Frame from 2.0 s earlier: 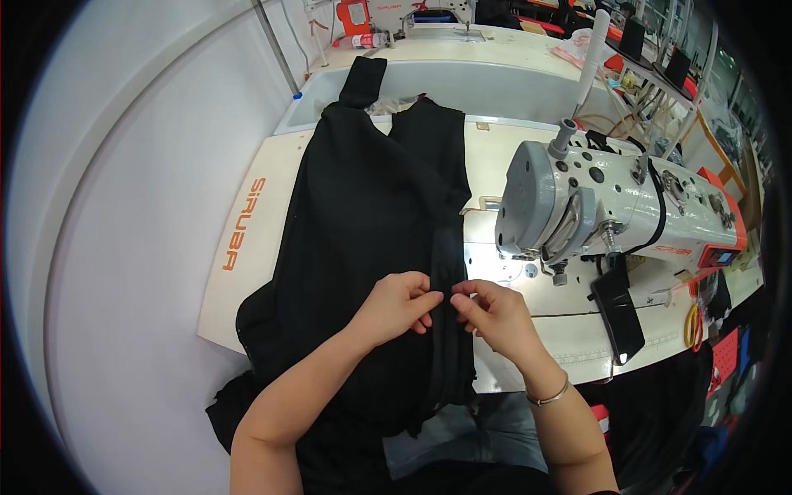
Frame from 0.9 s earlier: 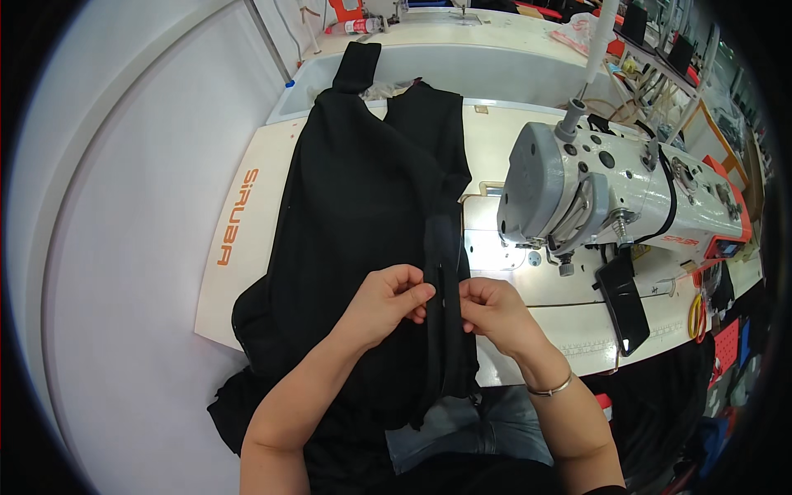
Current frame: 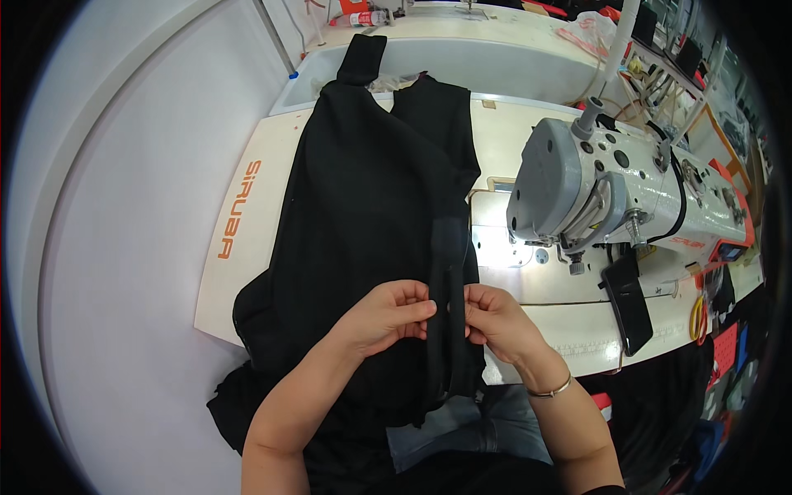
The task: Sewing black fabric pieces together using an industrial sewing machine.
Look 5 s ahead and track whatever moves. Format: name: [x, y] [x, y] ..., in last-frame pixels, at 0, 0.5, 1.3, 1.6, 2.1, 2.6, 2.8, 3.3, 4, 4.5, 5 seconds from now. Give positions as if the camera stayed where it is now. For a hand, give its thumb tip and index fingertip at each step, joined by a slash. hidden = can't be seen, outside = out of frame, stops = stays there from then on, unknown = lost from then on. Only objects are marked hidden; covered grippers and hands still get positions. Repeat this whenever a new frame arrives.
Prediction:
black fabric garment: [361, 230] [362, 230] [363, 229] [364, 229] [364, 230] [365, 227] [367, 211] [368, 216] [368, 218] [380, 204] [335, 194]
black zipper tape: [447, 312] [445, 313] [442, 313] [441, 315] [441, 315] [437, 316] [435, 317] [441, 328] [440, 327] [454, 320] [275, 217]
left hand: [432, 304]/[436, 303] [429, 304]/[434, 303] [433, 291]/[429, 292] [430, 290]/[430, 289] [427, 306]/[435, 300] [428, 308]/[429, 303] [417, 277]/[424, 260] [438, 296]/[434, 284] [433, 293]/[432, 291] [449, 276]/[442, 271] [297, 117]/[287, 113]
right hand: [450, 301]/[442, 305] [454, 298]/[447, 305] [444, 306]/[452, 311] [446, 302]/[452, 312] [440, 304]/[451, 317] [439, 308]/[452, 318] [437, 310]/[454, 317] [446, 308]/[457, 306] [451, 309]/[460, 304] [462, 291]/[468, 286] [249, 290]/[248, 301]

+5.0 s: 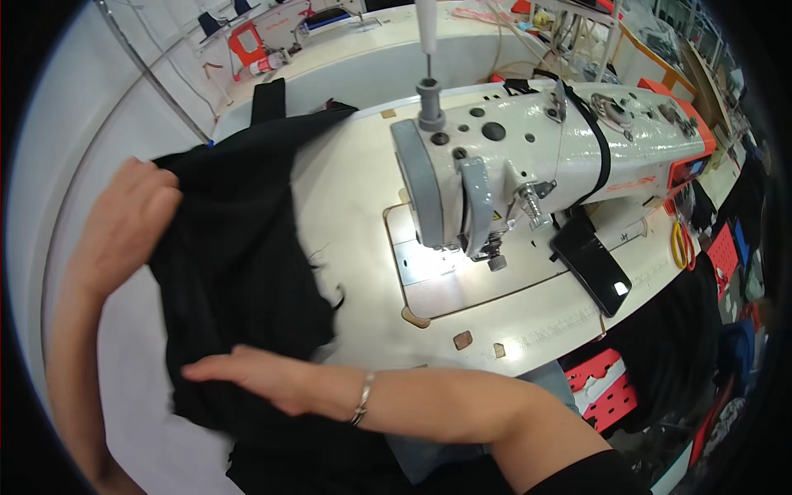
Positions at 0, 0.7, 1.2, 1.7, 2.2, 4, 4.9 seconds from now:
black fabric garment: [241, 266] [328, 251] [329, 256] [326, 260] [328, 252] stops
black zipper tape: [198, 303] [453, 328] [439, 360] [455, 341] [456, 332] stops
left hand: [183, 212]/[174, 213] [423, 266]/[424, 254] [420, 304]/[417, 299] [430, 292]/[424, 283] [428, 289]/[429, 280] [405, 305]/[420, 283] [417, 310]/[428, 294]
right hand: [199, 370]/[212, 376] [476, 319]/[484, 307] [423, 342]/[427, 346] [430, 296]/[444, 312] [451, 302]/[455, 293] [441, 301]/[440, 299] [443, 293]/[446, 298]

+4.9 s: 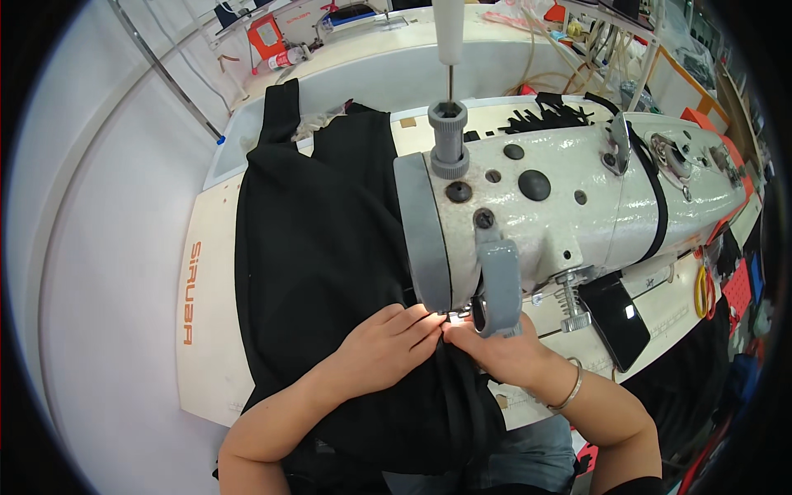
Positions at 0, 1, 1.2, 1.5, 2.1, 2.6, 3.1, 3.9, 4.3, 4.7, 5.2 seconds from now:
black fabric garment: [334, 275] [338, 280] [336, 282] [336, 278] [334, 278] [335, 277] [334, 277] [336, 278] [324, 282] [319, 290] [319, 289]
black zipper tape: [458, 377] [472, 368] [471, 370] [473, 371] [470, 373] [470, 377] [470, 376] [474, 375] [477, 381] stops
left hand: [420, 348]/[434, 332] [438, 300]/[445, 292] [437, 302]/[449, 294] [433, 316]/[442, 306] [433, 328]/[439, 317] [439, 329]/[443, 311] [441, 327]/[441, 312] [443, 318]/[438, 316] [443, 329]/[448, 316] stops
right hand: [450, 334]/[452, 339] [459, 320]/[455, 308] [459, 317]/[463, 303] [467, 317]/[465, 307] [468, 329]/[459, 314] [475, 326]/[462, 317] [464, 337]/[463, 319] [466, 331]/[462, 321] [480, 322]/[477, 316] [484, 318]/[481, 312] [483, 314]/[488, 316]

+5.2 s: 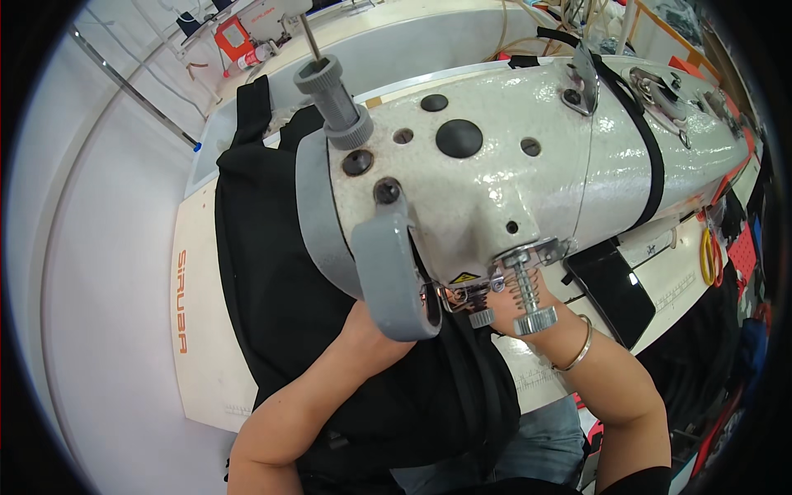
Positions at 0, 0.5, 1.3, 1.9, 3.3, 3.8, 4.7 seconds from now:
black fabric garment: [291, 285] [291, 285] [299, 275] [304, 272] [300, 306] [301, 310] [299, 299]
black zipper tape: [470, 369] [471, 371] [467, 366] [446, 352] [489, 336] [484, 335] [463, 349]
left hand: [422, 310]/[431, 298] [426, 311]/[437, 293] [416, 305]/[428, 291] [405, 342]/[410, 309] [449, 369]/[439, 350] [436, 366]/[437, 358] [448, 372]/[448, 368]
right hand: [466, 297]/[472, 298] [465, 298]/[470, 299] [467, 292]/[469, 291] [475, 366]/[451, 354] [492, 334]/[490, 328] [491, 331]/[480, 321] [471, 343]/[457, 333]

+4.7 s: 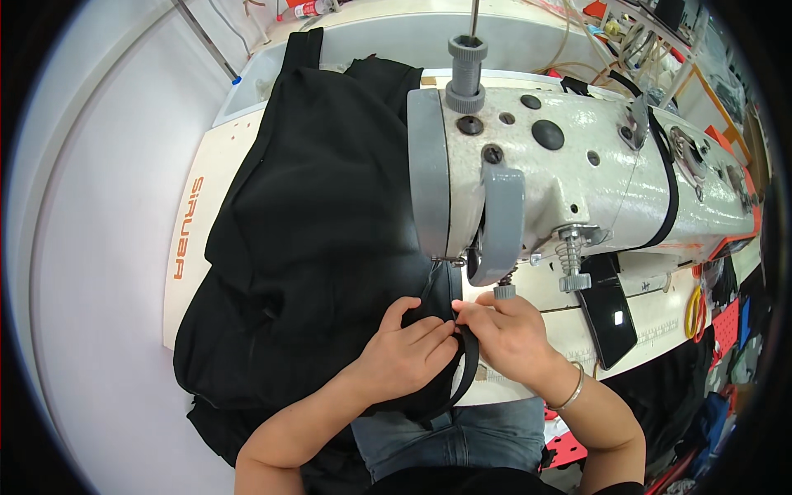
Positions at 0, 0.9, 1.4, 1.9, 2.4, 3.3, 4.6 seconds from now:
black fabric garment: [319, 245] [316, 238] [316, 234] [313, 235] [313, 236] [317, 233] [318, 225]
black zipper tape: [463, 328] [454, 327] [455, 319] [455, 315] [464, 317] [456, 311] [458, 311]
left hand: [444, 347]/[446, 342] [431, 302]/[441, 278] [428, 283]/[431, 271] [435, 336]/[439, 315] [436, 328]/[440, 310] [427, 324]/[442, 314] [438, 321]/[448, 298]
right hand: [471, 324]/[461, 311] [456, 338]/[460, 317] [452, 317]/[456, 293] [463, 315]/[461, 297] [475, 317]/[471, 309] [463, 298]/[451, 281] [470, 309]/[467, 307]

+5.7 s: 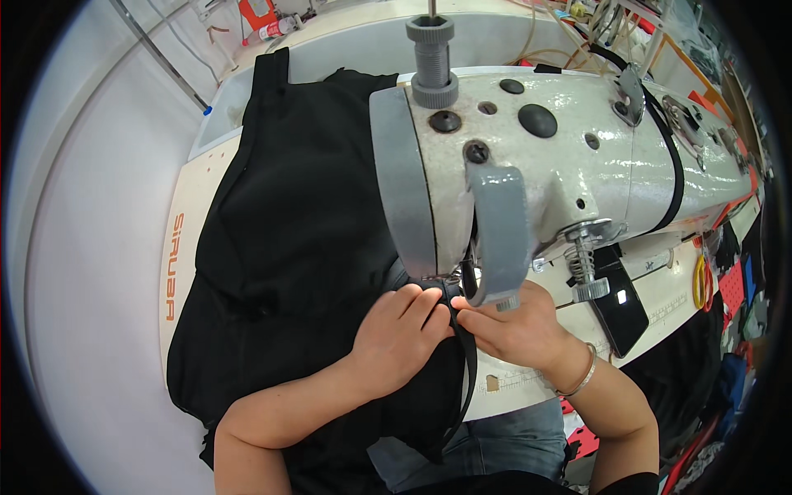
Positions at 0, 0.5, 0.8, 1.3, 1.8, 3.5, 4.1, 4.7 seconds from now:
black zipper tape: [463, 332] [461, 333] [460, 332] [461, 332] [457, 328] [458, 320] [459, 319] [453, 314]
left hand: [441, 332]/[439, 312] [437, 335]/[433, 297] [440, 331]/[439, 286] [442, 330]/[434, 286] [426, 318]/[440, 300] [425, 303]/[437, 284] [426, 302]/[434, 289] [423, 297]/[431, 286]
right hand: [473, 321]/[471, 320] [475, 324]/[472, 323] [474, 323]/[474, 322] [475, 325]/[470, 322] [472, 325]/[466, 319] [469, 309]/[459, 302] [467, 309]/[455, 303] [469, 295]/[460, 296]

